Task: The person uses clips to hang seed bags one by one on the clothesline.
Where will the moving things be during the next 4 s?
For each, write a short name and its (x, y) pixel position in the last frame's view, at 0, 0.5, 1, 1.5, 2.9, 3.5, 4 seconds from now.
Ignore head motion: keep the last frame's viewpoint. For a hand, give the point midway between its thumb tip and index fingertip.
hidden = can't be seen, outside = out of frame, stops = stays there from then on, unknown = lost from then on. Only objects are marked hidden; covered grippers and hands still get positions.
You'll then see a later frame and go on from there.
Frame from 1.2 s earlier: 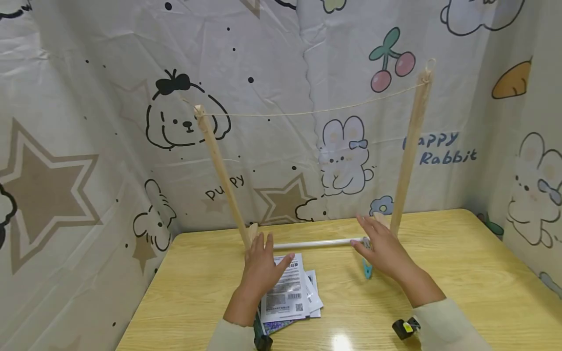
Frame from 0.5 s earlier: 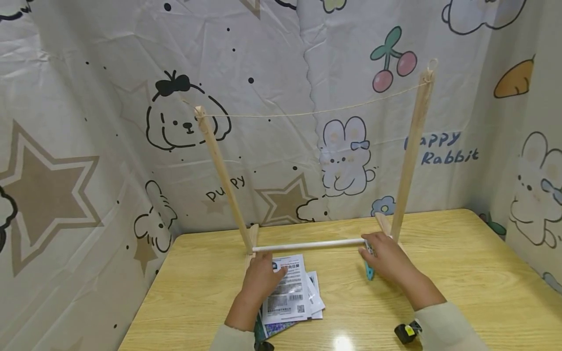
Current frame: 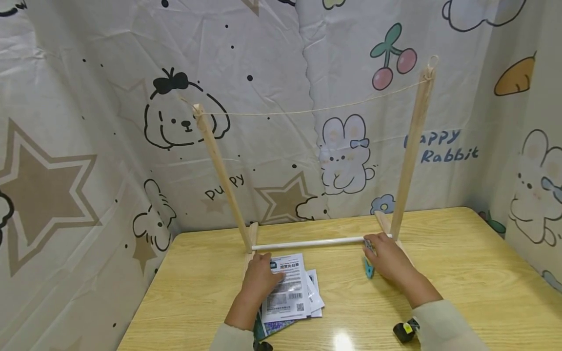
white seed packet with printed text: (284, 287) (285, 287) (286, 290) (286, 290) (288, 282) (287, 275) (288, 270)
left hand: (277, 261) (275, 261) (272, 261) (268, 259) (268, 255) (266, 252) (264, 247)

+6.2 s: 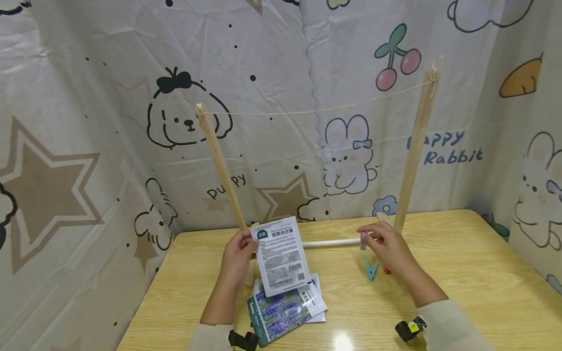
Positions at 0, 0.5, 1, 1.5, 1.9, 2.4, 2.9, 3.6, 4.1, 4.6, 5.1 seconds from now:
white seed packet with printed text: (280, 255) (278, 252) (277, 250) (274, 248) (274, 246) (274, 241) (273, 239) (273, 237) (273, 235) (269, 230) (266, 226)
gray clothes clip: (363, 241) (362, 235) (363, 232) (361, 230) (363, 227) (363, 221) (364, 214) (367, 205) (366, 196) (364, 187) (363, 178)
left hand: (258, 234) (257, 231) (256, 228) (253, 226) (253, 224) (254, 219) (252, 217) (252, 215) (250, 211) (246, 207) (242, 203)
right hand: (357, 232) (356, 227) (356, 223) (354, 222) (356, 218) (356, 213) (357, 206) (359, 197) (359, 190) (355, 183) (356, 174)

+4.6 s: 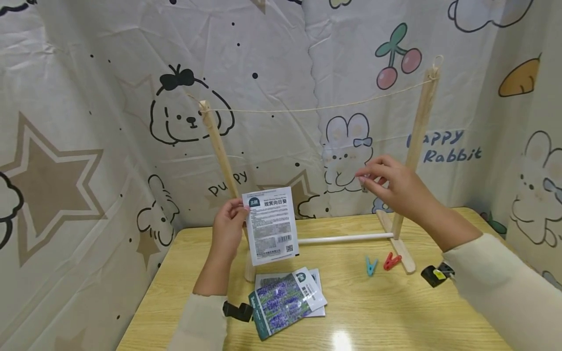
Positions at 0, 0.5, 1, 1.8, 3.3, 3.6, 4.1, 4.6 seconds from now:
white seed packet with printed text: (270, 226) (267, 222) (264, 218) (260, 211) (260, 198) (259, 196) (258, 193) (257, 190)
gray clothes clip: (364, 184) (364, 176) (362, 167) (353, 156) (329, 134) (323, 129) (311, 122) (297, 121)
left hand: (248, 204) (244, 200) (240, 197) (236, 189) (235, 177) (234, 175) (232, 172) (231, 170)
right hand: (356, 180) (357, 172) (355, 162) (345, 152) (323, 131) (318, 125) (305, 117) (294, 115)

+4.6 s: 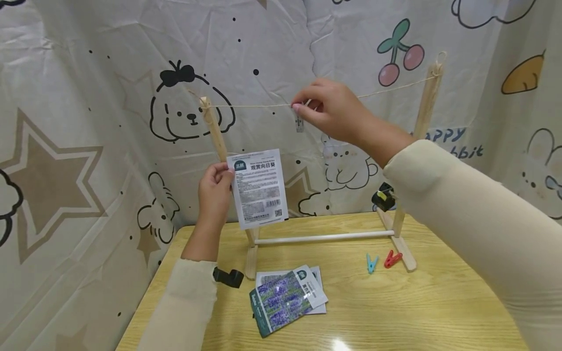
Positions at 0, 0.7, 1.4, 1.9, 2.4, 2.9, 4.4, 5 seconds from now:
white seed packet with printed text: (258, 188) (257, 187) (255, 182) (255, 180) (254, 177) (255, 175) (254, 162) (254, 162)
gray clothes clip: (299, 119) (282, 109) (262, 94) (257, 93) (252, 96) (251, 101) (246, 113) (245, 113)
left hand: (232, 167) (231, 165) (229, 161) (227, 158) (227, 155) (228, 151) (224, 138) (224, 138)
right hand: (296, 112) (279, 101) (261, 83) (254, 84) (250, 87) (248, 91) (239, 106) (239, 105)

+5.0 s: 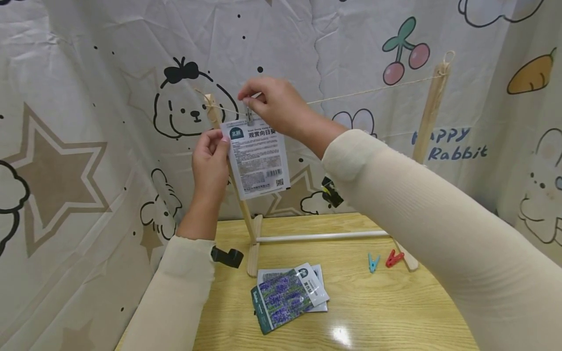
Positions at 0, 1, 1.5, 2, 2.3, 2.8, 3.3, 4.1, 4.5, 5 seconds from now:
left hand: (228, 136) (227, 140) (225, 142) (226, 145) (228, 146) (232, 147) (238, 149) (246, 155) (249, 157) (251, 162)
right hand: (243, 103) (245, 101) (252, 100) (260, 102) (265, 104) (272, 107) (278, 114) (292, 124) (301, 126) (311, 133)

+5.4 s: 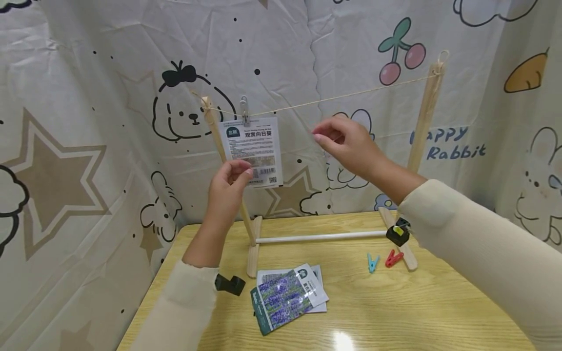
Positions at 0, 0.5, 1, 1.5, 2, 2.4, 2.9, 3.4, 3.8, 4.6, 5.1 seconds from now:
left hand: (251, 168) (253, 172) (253, 175) (252, 179) (255, 185) (256, 187) (259, 192) (260, 195) (259, 198) (260, 205) (263, 210)
right hand: (313, 138) (318, 146) (321, 149) (324, 152) (327, 156) (331, 161) (335, 167) (337, 173) (341, 178) (346, 189) (348, 195)

